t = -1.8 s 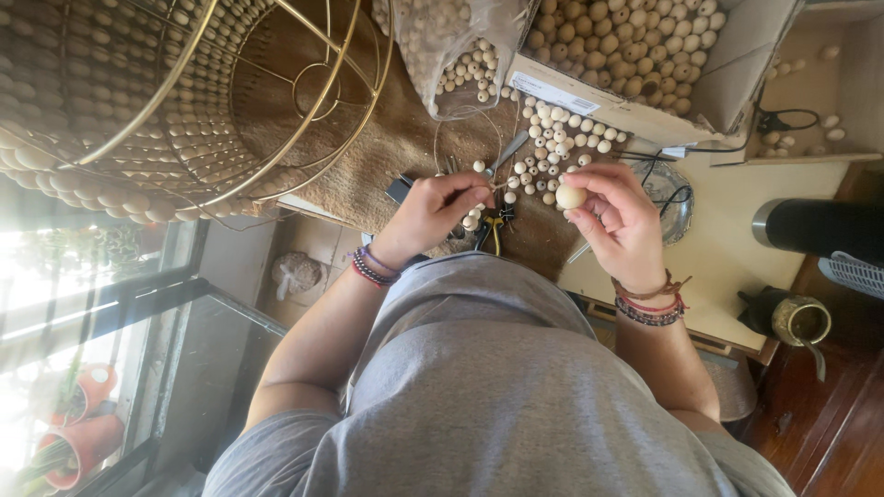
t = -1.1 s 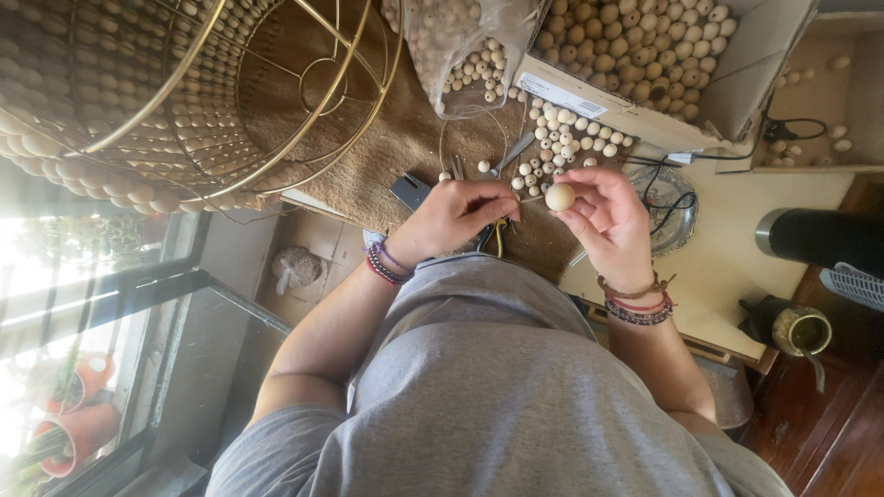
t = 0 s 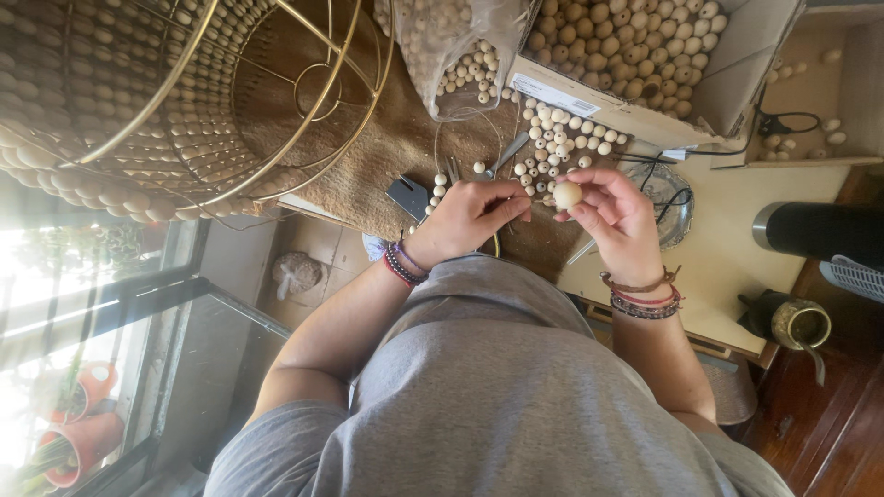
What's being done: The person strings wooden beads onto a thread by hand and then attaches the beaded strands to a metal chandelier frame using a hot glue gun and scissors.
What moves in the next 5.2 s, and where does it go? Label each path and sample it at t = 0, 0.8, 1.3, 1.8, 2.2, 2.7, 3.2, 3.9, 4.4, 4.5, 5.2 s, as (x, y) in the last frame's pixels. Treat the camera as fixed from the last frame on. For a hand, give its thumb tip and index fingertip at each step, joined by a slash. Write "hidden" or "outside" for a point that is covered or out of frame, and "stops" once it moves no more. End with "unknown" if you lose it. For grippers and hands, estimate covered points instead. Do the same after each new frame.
twine strung with wooden beads: (525, 200) (499, 161) (485, 149) (477, 155) (530, 176) (539, 191) (531, 187) (538, 190) (542, 191) (532, 189) (508, 143)
round wooden bead: hidden hidden hidden (491, 149) (569, 167) (576, 178) (550, 192) (573, 185) hidden hidden hidden
left hand: (528, 199)/(532, 215) (511, 153)/(519, 168) (485, 146)/(497, 161) (477, 158)/(487, 172) (531, 182)/(533, 195) (537, 200)/(541, 213) (535, 188)/(543, 188) (532, 195)/(540, 209) (545, 198)/(553, 186) (532, 184)/(541, 183) (509, 139)/(515, 145)
right hand: (570, 207)/(570, 176) (545, 182)/(543, 174) (502, 164)/(503, 150) (495, 153)/(490, 139) (562, 176)/(568, 148) (571, 183)/(580, 159) (549, 198)/(548, 179) (572, 197)/(569, 166) (535, 207)/(559, 152) (557, 189)/(585, 138) (526, 103)/(527, 103)

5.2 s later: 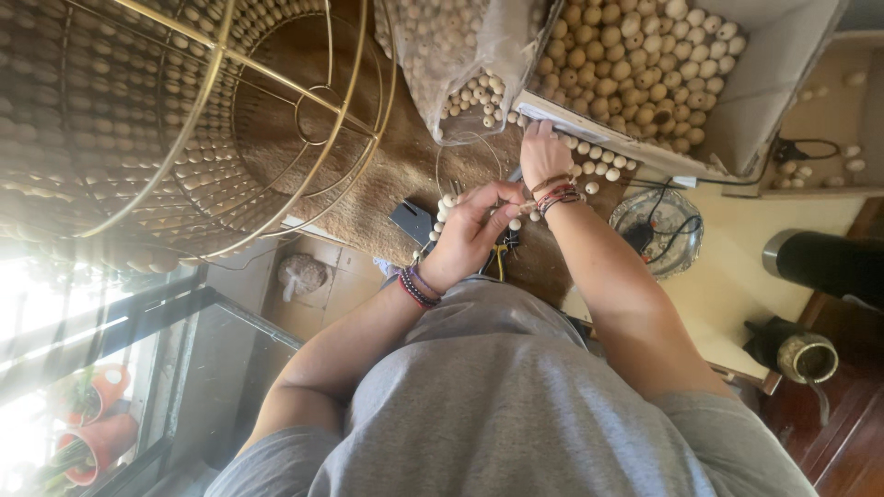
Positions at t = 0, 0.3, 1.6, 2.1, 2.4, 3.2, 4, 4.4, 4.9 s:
twine strung with wooden beads: (514, 208) (502, 199) (541, 242) (549, 255) (550, 253) (539, 218) (564, 235) (557, 246) (554, 251)
round wooden bead: hidden hidden hidden hidden hidden hidden (585, 227) (579, 249) (584, 250)
left hand: (516, 205)/(521, 210) (504, 197)/(515, 202) (546, 244)/(554, 238) (552, 258)/(552, 265) (551, 259)/(553, 267) (543, 216)/(546, 232) (566, 241)/(567, 253) (555, 248)/(555, 264) (549, 251)/(558, 258)
right hand: (534, 133)/(534, 132) (531, 133)/(532, 136) (548, 260)/(543, 241) (584, 250)/(575, 210) (575, 251)/(581, 235) (608, 188)/(612, 174) (585, 236)/(577, 209) (577, 257)/(583, 231) (580, 253)/(578, 235)

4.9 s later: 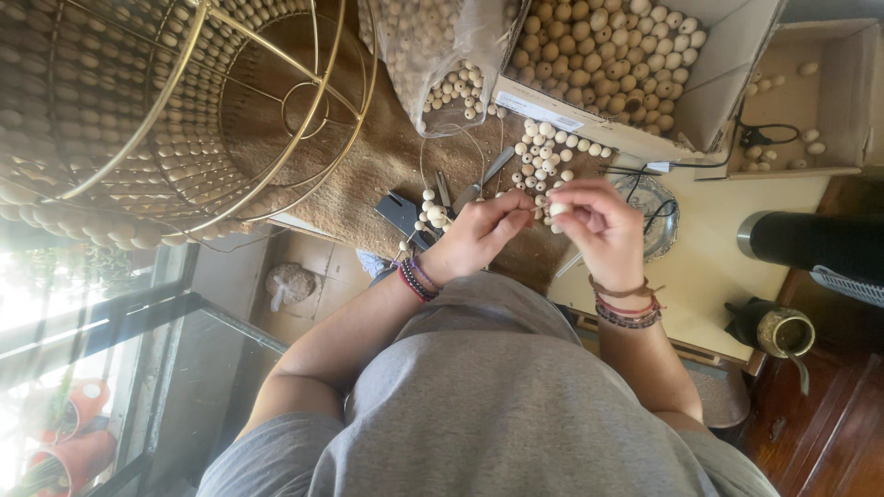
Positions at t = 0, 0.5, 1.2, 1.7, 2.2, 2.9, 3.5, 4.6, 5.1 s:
twine strung with wooden beads: (530, 210) (533, 210) (516, 207) (495, 212) (475, 204) (466, 222) (430, 257) (373, 329) (322, 323)
left hand: (526, 209)/(535, 217) (529, 210)/(528, 232) (492, 216)/(499, 235) (484, 214)/(485, 240) (462, 205)/(461, 230) (454, 232)/(450, 247) (415, 269)/(402, 297) (351, 335)/(349, 347) (291, 330)/(288, 344)
right hand: (556, 213)/(554, 195) (571, 207)/(570, 178) (621, 176)/(628, 167) (576, 196)/(565, 198) (571, 199)/(562, 206) (525, 220)/(514, 207) (500, 223)/(491, 222) (389, 334)/(391, 317) (459, 325)/(461, 322)

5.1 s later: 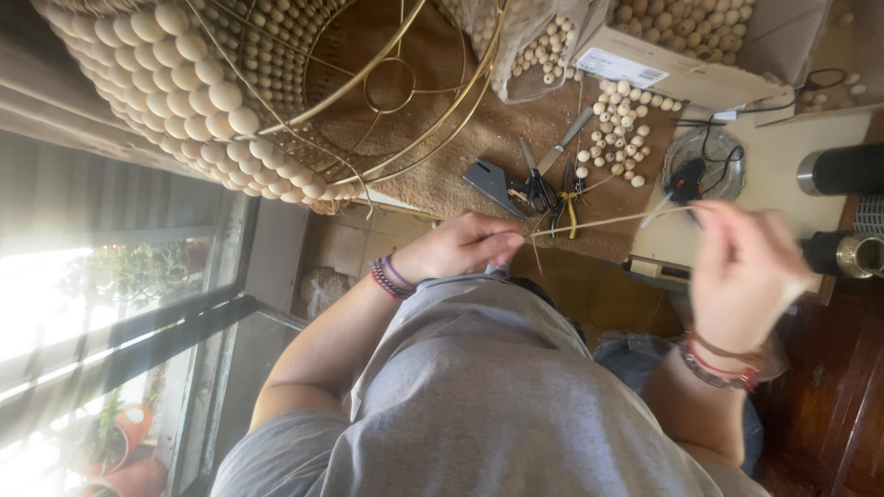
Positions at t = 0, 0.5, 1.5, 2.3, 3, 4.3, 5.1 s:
twine strung with wooden beads: (541, 233) (549, 228) (553, 212) (537, 205) (522, 211) (470, 209) (449, 213)
left hand: (519, 240)/(499, 263) (534, 234)/(522, 260) (533, 224)/(519, 252) (516, 220)/(505, 252) (510, 226)/(501, 258) (456, 236)/(460, 269) (432, 244)/(440, 277)
right hand: (709, 202)/(699, 205) (654, 194)/(682, 174) (665, 179)/(659, 177) (641, 152)/(630, 147) (545, 197)/(548, 198) (530, 132)/(523, 115) (510, 119)/(517, 119)

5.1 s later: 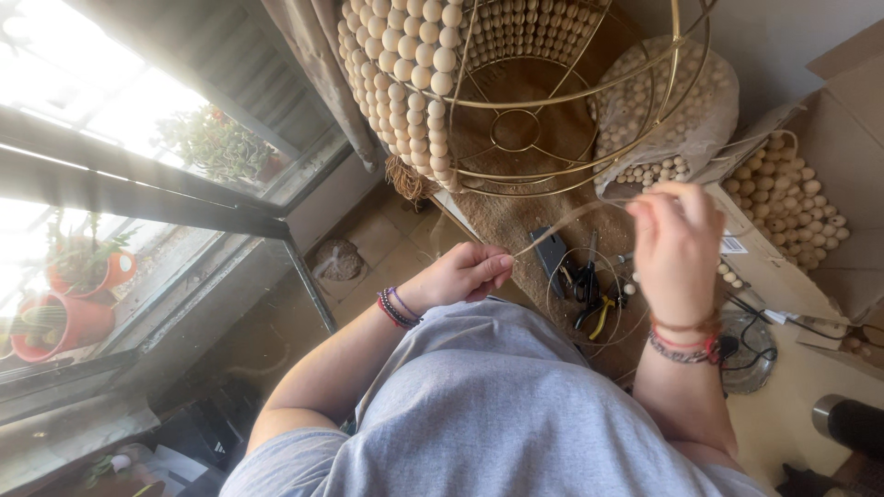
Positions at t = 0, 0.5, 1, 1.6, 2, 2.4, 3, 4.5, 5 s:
twine strung with wooden beads: (539, 242) (538, 250) (530, 259) (532, 243) (541, 237) (545, 233) (559, 251) (600, 234) (618, 256)
left hand: (510, 257)/(498, 288) (520, 259)/(508, 288) (520, 255)/(510, 285) (511, 255)/(501, 285) (521, 252)/(505, 280) (526, 245)/(518, 276) (556, 250)/(548, 277) (573, 242)/(553, 246) (621, 261)/(610, 255)
right hand: (633, 199)/(635, 203) (557, 241)/(567, 221) (540, 261)/(535, 258) (657, 186)/(653, 182) (652, 188)/(646, 183) (669, 188)/(661, 186) (562, 256)/(558, 251) (734, 215)/(731, 221) (628, 255)/(622, 254)

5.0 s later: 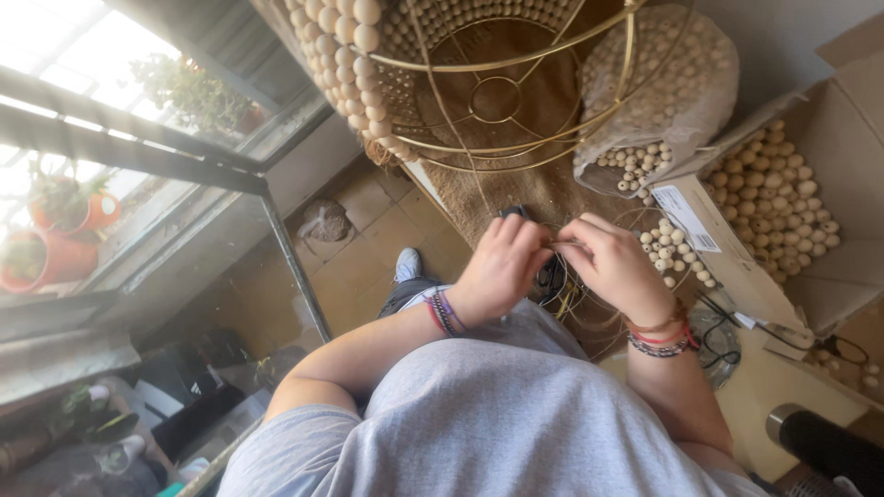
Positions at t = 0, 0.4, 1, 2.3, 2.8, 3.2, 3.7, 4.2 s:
twine strung with wooden beads: (552, 244) (546, 259) (514, 229) (363, 182) (370, 171) (383, 160) (416, 136) (406, 121)
left hand: (551, 251)/(544, 243) (556, 266)/(563, 232) (581, 286)/(581, 264) (431, 254)/(423, 251) (423, 263)/(422, 265) (410, 250)/(421, 243) (394, 229)/(390, 222) (404, 231)/(408, 235)
right hand: (565, 245)/(559, 243) (577, 251)/(571, 254) (583, 260)/(584, 257) (610, 217)/(603, 222) (499, 260)/(494, 225) (442, 264)/(429, 265) (414, 122)/(419, 125) (381, 49)/(429, 97)

